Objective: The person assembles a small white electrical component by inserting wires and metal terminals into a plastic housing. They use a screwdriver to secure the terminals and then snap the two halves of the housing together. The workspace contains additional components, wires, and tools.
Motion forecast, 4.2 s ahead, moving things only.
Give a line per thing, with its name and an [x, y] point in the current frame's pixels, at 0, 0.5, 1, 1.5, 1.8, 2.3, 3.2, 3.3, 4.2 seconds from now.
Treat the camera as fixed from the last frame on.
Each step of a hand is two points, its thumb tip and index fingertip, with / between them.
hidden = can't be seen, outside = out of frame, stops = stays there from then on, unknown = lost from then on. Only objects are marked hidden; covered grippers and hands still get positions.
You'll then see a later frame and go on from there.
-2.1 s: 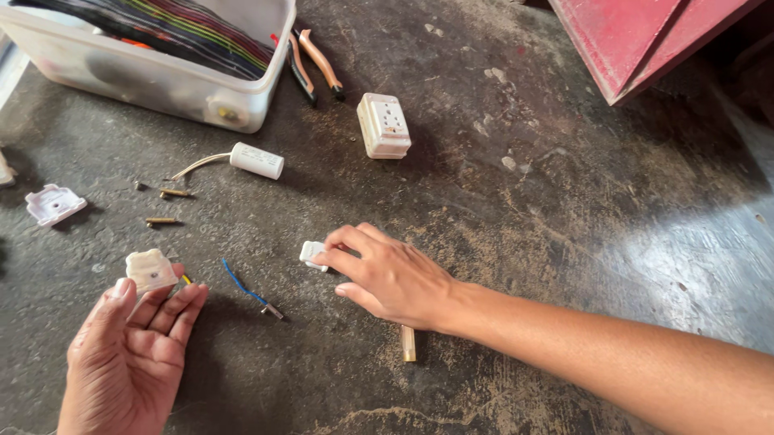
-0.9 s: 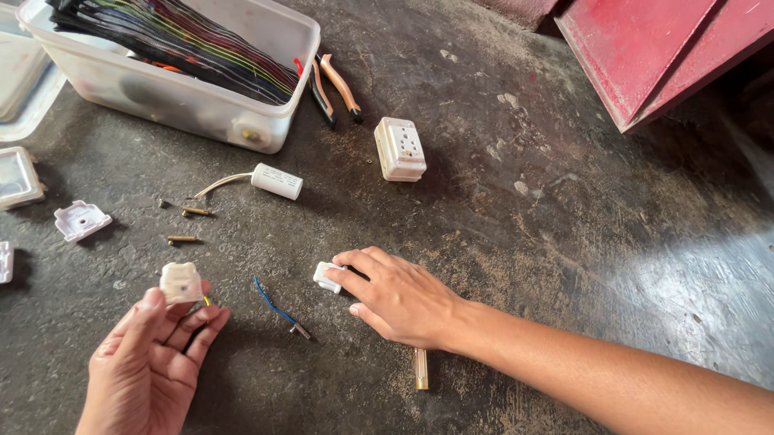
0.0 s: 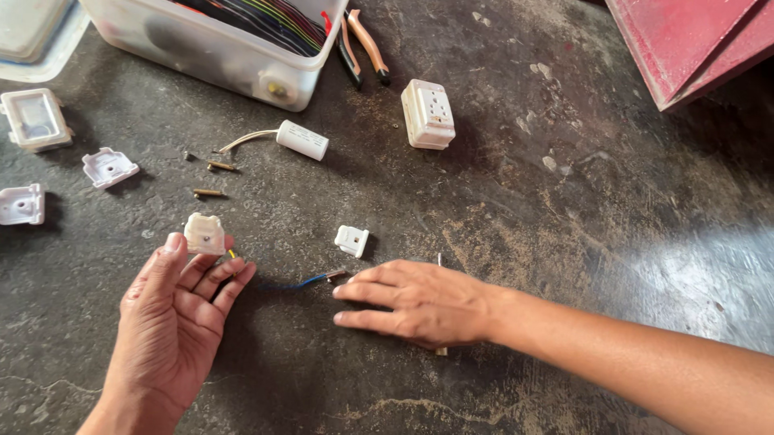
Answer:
cream plastic plug housing: [204, 234] [246, 247] [244, 244] [218, 239] [220, 237] [235, 236] [225, 203] [236, 201] [79, 266]
yellow and red screwdriver: [441, 304] [441, 304] [476, 329] [388, 248] [317, 178] [287, 381] stops
left hand: [172, 240]/[200, 240] [219, 255]/[236, 243] [211, 244]/[240, 248] [187, 247]/[217, 239] [186, 247]/[218, 240] [205, 245]/[233, 241] [200, 182]/[217, 213] [207, 181]/[219, 211] [71, 257]/[91, 253]
right hand: [378, 322]/[334, 315] [423, 324]/[404, 287] [447, 332]/[425, 312] [363, 266]/[338, 248] [320, 208]/[304, 192] [302, 194]/[297, 184] [270, 159]/[235, 190] [273, 159]/[237, 192] [205, 313]/[153, 284]

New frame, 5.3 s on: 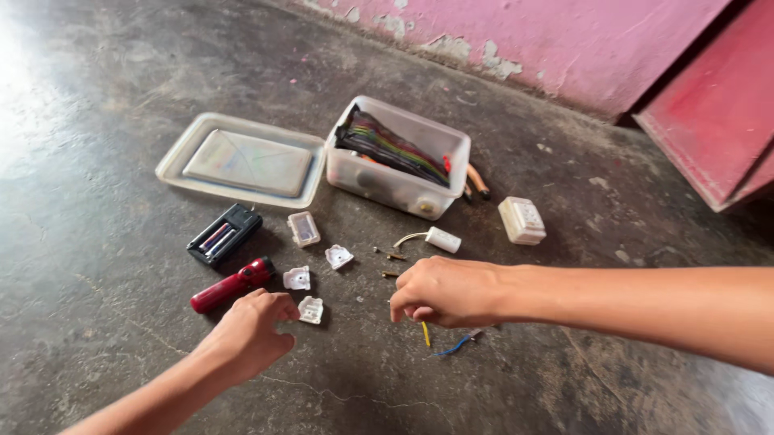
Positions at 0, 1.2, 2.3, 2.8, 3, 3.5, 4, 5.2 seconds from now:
small metal screw: hidden hidden hidden hidden hidden [479, 300] [509, 292] [526, 302]
left hand: [291, 339]/[296, 312] [350, 277]/[351, 261] [402, 269]/[402, 275] [412, 314]/[405, 314] [416, 322]/[413, 315] [421, 328]/[412, 313] [380, 303]/[381, 295] [436, 350]/[419, 336]
right hand: [418, 319]/[402, 317] [443, 287]/[421, 290] [442, 285]/[429, 288] [479, 310]/[466, 306] [479, 306]/[462, 300] [498, 292]/[468, 282] [517, 291]/[492, 281] [504, 282]/[492, 294]

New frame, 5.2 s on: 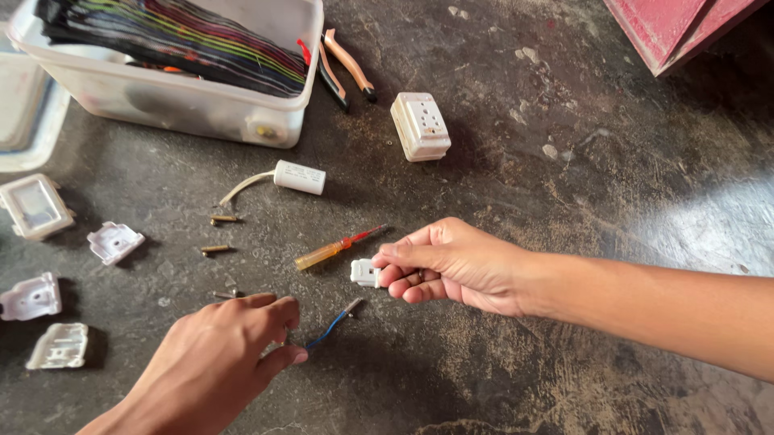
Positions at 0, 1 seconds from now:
left hand: [302, 358]/[280, 338] [310, 410]/[345, 341]
right hand: [387, 252]/[376, 267] [400, 280]/[393, 289]

